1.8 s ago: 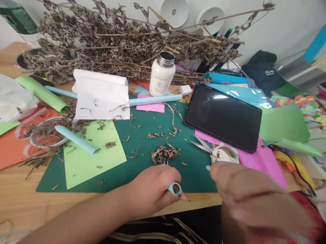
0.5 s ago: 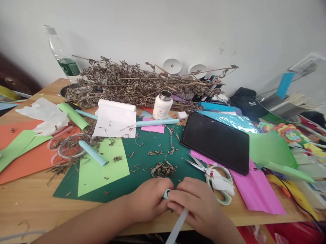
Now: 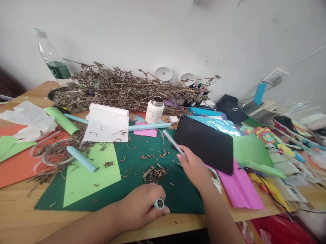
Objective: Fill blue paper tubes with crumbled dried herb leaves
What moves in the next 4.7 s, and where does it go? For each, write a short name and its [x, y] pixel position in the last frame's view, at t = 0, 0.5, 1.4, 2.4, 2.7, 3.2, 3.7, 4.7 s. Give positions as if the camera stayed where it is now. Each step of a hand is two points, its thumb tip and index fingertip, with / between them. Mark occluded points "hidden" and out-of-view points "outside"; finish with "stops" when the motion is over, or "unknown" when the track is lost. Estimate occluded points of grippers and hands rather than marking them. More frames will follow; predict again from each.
short light-blue paper tube: [159, 203] [159, 209] [138, 172] [143, 152] [143, 151] [141, 156] [147, 154] [153, 192]
thin pale-blue tamping stick: [177, 147] [167, 152] stops
crumbled dried herb leaves: [155, 174] [155, 174] [153, 163] [157, 153] [155, 153] [157, 153] [162, 153] [171, 153]
left hand: [169, 208]/[159, 208] [168, 211]/[160, 210] [151, 173]/[147, 161] [158, 158]/[153, 152] [155, 153]/[151, 153] [156, 148]/[152, 147] [164, 157]/[158, 158] [169, 198]/[170, 193]
right hand: [180, 156]/[177, 148] [160, 176]/[161, 168] [154, 161]/[153, 162] [158, 156]/[157, 157] [156, 155]/[155, 154] [159, 154]/[156, 152] [162, 158]/[157, 150] [173, 148]/[170, 155]

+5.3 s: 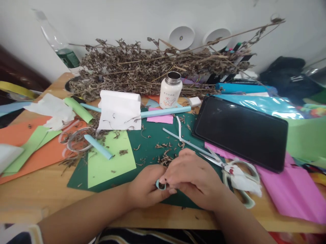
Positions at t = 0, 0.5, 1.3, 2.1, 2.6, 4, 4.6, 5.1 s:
short light-blue paper tube: [161, 184] [160, 181] [160, 180] [159, 187] [156, 186] [143, 157] [147, 165] [149, 172]
crumbled dried herb leaves: [165, 182] hidden hidden hidden hidden [165, 159] [163, 165] [161, 163]
left hand: [176, 191]/[167, 188] [172, 188]/[166, 184] [171, 183]/[168, 180] [170, 195]/[160, 193] [167, 188]/[160, 189] [155, 156]/[155, 158] [163, 155]/[157, 157] [164, 156]/[157, 164]
right hand: [173, 181]/[169, 186] [163, 187]/[157, 187] [163, 187]/[158, 184] [162, 197]/[159, 192] [181, 197]/[165, 184] [169, 159]/[164, 154] [166, 165]/[162, 160] [165, 161]/[159, 159]

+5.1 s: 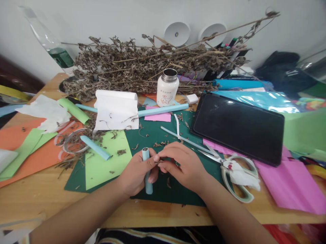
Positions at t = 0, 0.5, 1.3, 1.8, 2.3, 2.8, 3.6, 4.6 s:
short light-blue paper tube: [147, 171] [147, 171] [158, 184] [157, 184] [156, 184] [155, 184] [158, 180] [157, 188]
crumbled dried herb leaves: [159, 161] [162, 158] [160, 181] [159, 187] [159, 188] [154, 185] [159, 179] [160, 194]
left hand: [162, 154]/[155, 163] [164, 155]/[162, 161] [175, 190]/[165, 185] [154, 182]/[161, 193] [156, 182]/[156, 194] [152, 187]/[161, 189] [155, 180]/[157, 188] [150, 184]/[165, 192]
right hand: [163, 160]/[157, 157] [167, 159]/[163, 163] [164, 181]/[164, 187] [167, 190]/[160, 188] [164, 183]/[158, 186] [158, 192]/[156, 196] [163, 188]/[157, 189] [166, 199]/[160, 200]

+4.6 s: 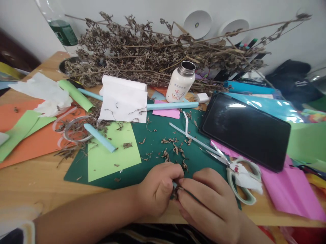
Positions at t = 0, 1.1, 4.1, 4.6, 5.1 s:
short light-blue paper tube: [175, 186] hidden hidden hidden [174, 179]
crumbled dried herb leaves: [176, 192] hidden hidden hidden [178, 176]
left hand: [173, 182]/[179, 190] [177, 179]/[170, 189] [170, 184]/[174, 202] unknown
right hand: [183, 197]/[177, 198] [176, 186]/[174, 185] unknown

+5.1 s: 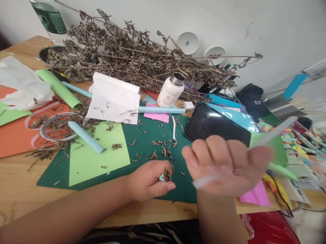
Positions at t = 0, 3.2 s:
thin pale-blue tamping stick: [250, 150] [256, 160]
left hand: [175, 186]/[168, 184] [170, 181]/[165, 182]
right hand: [278, 146]/[231, 173] [277, 164]/[237, 180]

